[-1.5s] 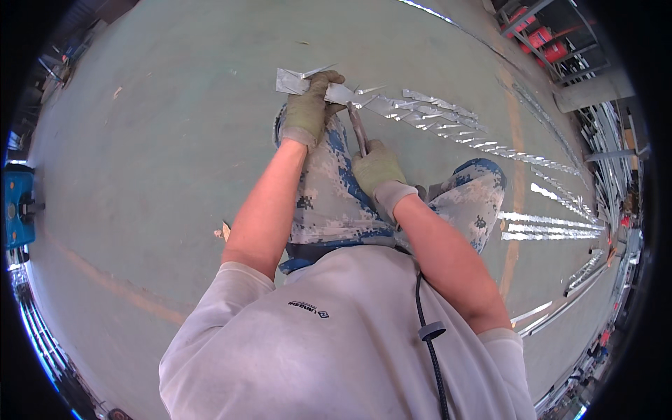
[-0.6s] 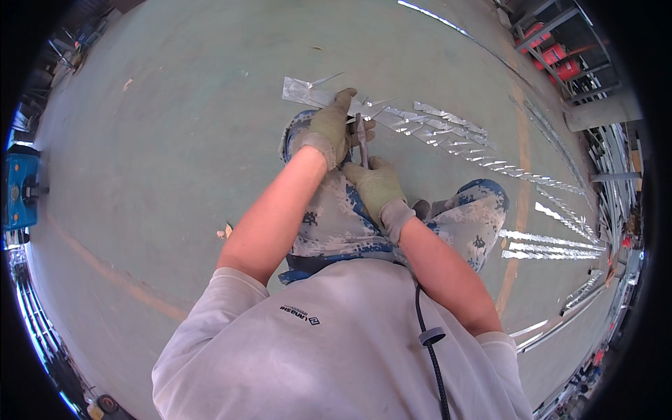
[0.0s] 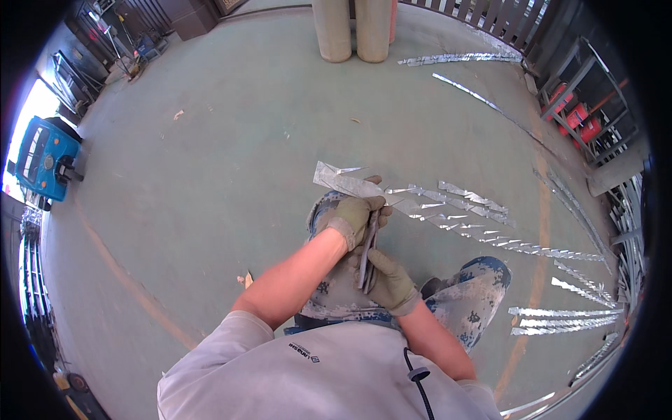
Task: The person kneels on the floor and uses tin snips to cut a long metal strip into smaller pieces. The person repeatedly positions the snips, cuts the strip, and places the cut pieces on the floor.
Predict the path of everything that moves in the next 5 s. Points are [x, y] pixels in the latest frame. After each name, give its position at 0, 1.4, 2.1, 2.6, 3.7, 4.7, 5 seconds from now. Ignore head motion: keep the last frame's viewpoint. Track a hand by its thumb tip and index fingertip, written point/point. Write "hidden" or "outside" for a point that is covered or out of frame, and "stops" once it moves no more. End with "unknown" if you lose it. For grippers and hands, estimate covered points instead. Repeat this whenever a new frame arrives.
notched metal strip: [462, 228] [467, 234] [446, 233] [442, 232] [433, 233] [436, 243] [434, 236]
metal pliers (snips): [370, 241] [374, 234] [375, 241] [374, 247] [346, 232] [360, 216] [354, 235]
left hand: [379, 200]/[378, 181] [300, 159]/[326, 157] [307, 157]/[341, 157] [307, 160]/[340, 160] [316, 161]/[348, 165] [321, 154]/[352, 163] [314, 155]/[349, 162]
right hand: [375, 250]/[358, 249] [368, 246]/[362, 251] [374, 242]/[360, 248] [372, 252]/[352, 254] [333, 243]/[333, 248] [362, 241]/[372, 234] [350, 246]/[344, 247]

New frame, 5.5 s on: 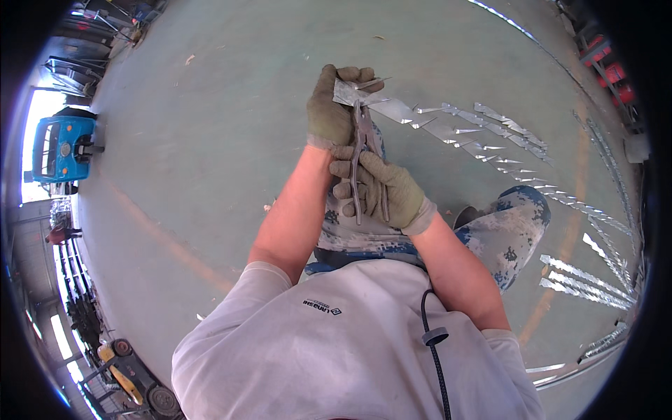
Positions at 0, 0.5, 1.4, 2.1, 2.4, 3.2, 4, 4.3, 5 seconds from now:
notched metal strip: [467, 146] [465, 142] [473, 153] [550, 172] [552, 131] [516, 125] [490, 76] [485, 57] [498, 75]
metal pliers (snips): [365, 149] [358, 141] [353, 135] [463, 187] [473, 185] [474, 204] [444, 215] [444, 219] [438, 220]
left hand: [325, 69]/[354, 73] [323, 71]/[347, 77] [342, 65]/[363, 73] [322, 35]/[337, 24] outside [283, 42]/[287, 40] [281, 92]/[285, 92] [284, 83]/[288, 83] [320, 76]/[321, 75]
right hand: [372, 149]/[337, 150] [357, 145]/[336, 160] [341, 132]/[328, 145] [453, 182]/[444, 178] [467, 180]/[457, 176] [468, 200]/[458, 198] [448, 208]/[438, 211] [446, 213]/[437, 214] [436, 213]/[426, 217]

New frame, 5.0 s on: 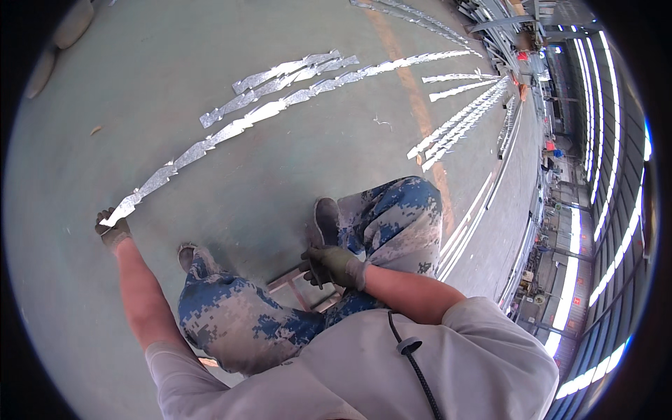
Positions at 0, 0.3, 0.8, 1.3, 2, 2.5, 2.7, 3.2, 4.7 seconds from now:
notched metal strip: [271, 109] [263, 96] [258, 102] [308, 67] stops
metal pliers (snips): [314, 250] [313, 250] [309, 253] [304, 243] [306, 222] [282, 242] [264, 234] hidden hidden
left hand: [98, 220]/[98, 217] [98, 193]/[99, 186] [121, 182]/[131, 175] [168, 253]/[176, 246] [187, 271]/[175, 230] [273, 212]/[277, 214] [254, 204]/[259, 205] [267, 205]/[269, 210] [270, 207]/[268, 214]
right hand: [307, 249]/[302, 256] [306, 250]/[301, 259] [305, 253]/[299, 261] [297, 254]/[293, 257] [301, 230]/[287, 232] [296, 261]/[289, 244] [378, 238]/[370, 219] [436, 413]/[423, 413] outside

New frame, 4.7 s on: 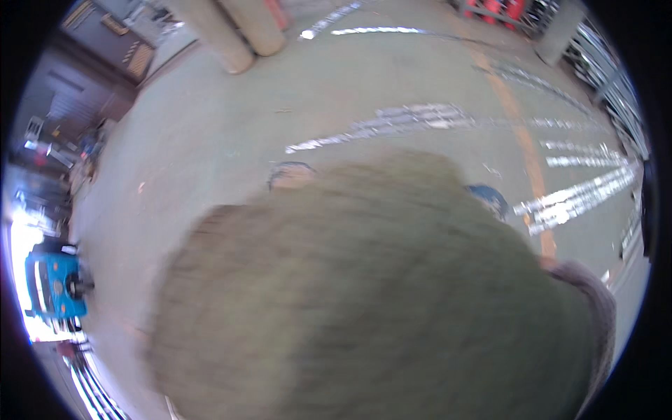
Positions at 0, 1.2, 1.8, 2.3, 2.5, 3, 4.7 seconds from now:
metal pliers (snips): hidden [357, 186] [388, 183] [399, 176] [411, 158] [423, 171] [557, 285]
left hand: [369, 189]/[365, 193] [372, 166]/[373, 164] [408, 172]/[406, 168] [420, 166]/[419, 164] [428, 146]/[426, 147] [444, 161]/[442, 162] [408, 278]/[415, 272]
right hand: [282, 264]/[275, 235] [351, 206]/[356, 202] [371, 195]/[366, 201] [382, 189]/[380, 188] [400, 176]/[396, 178] [409, 180]/[403, 181] [553, 273]/[552, 262]

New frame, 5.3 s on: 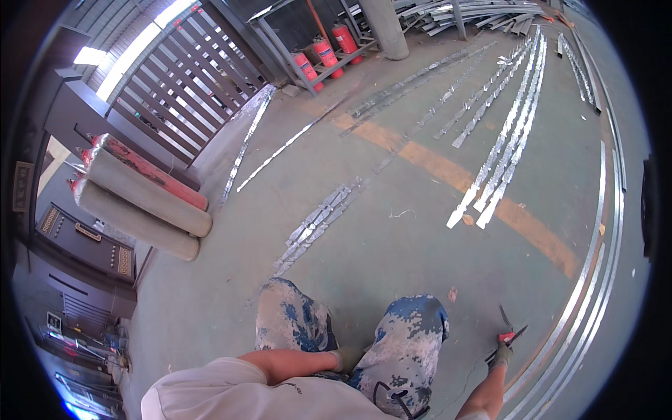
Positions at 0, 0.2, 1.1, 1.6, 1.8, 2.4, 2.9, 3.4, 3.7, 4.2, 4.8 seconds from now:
metal pliers (snips): [507, 343] [505, 337] [464, 302] hidden hidden hidden hidden hidden hidden [341, 413] [340, 410]
red tape measure: [505, 337] [504, 337] [448, 292] stops
small metal-frame stool: hidden hidden hidden hidden hidden hidden [370, 368] [408, 393] stops
left hand: [356, 372]/[370, 360] [348, 375]/[365, 362] [358, 368]/[366, 360] [384, 367]/[385, 363] [379, 359]/[379, 356] [361, 362]/[360, 362] [391, 340]/[390, 338] [465, 346]/[470, 335] [487, 380]/[495, 367] [518, 388]/[522, 383] [521, 387]/[525, 386]
right hand: [500, 338]/[503, 340] [500, 333]/[502, 334] [453, 307]/[453, 310] outside/[426, 418] [410, 413]/[409, 413] [402, 397]/[399, 395] [384, 398]/[382, 396] [334, 398]/[334, 395] [333, 391]/[333, 388] [328, 400]/[330, 400] [337, 397]/[337, 395]

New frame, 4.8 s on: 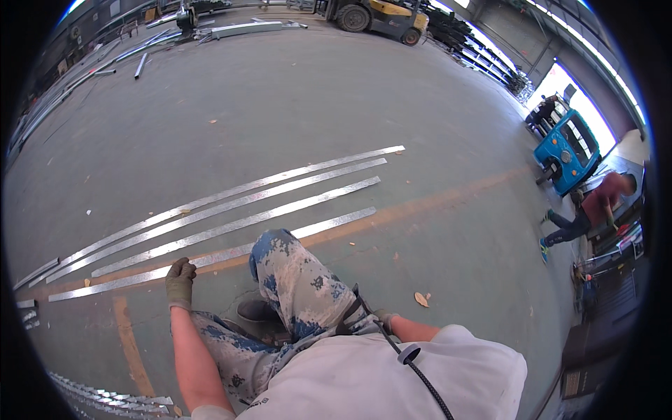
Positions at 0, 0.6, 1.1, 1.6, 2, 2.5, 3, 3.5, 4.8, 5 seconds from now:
metal pliers (snips): [362, 302] [357, 279] [345, 194] [317, 192] [310, 194] [320, 199] [369, 201] [410, 233] [451, 237] [445, 229]
smooth flat metal strip: [218, 256] [218, 256] [218, 256] [231, 252] [232, 253] [210, 256] [192, 250] [193, 275] [226, 309] [224, 315]
left hand: [187, 264]/[185, 259] [209, 267]/[200, 256] [234, 274]/[225, 256] [235, 269]/[233, 252] [235, 267]/[234, 259] [241, 263]/[237, 261] [216, 249]/[202, 250] [209, 270]/[190, 270] [236, 308]/[219, 304] [230, 313]/[215, 311]
right hand: [361, 319]/[362, 319] [350, 293]/[352, 292] [333, 192]/[325, 194] [309, 196]/[302, 204] [303, 196]/[298, 206] [313, 197]/[306, 203] [359, 195]/[353, 192] [399, 221]/[397, 224] [448, 221]/[444, 219] [439, 216]/[436, 213]

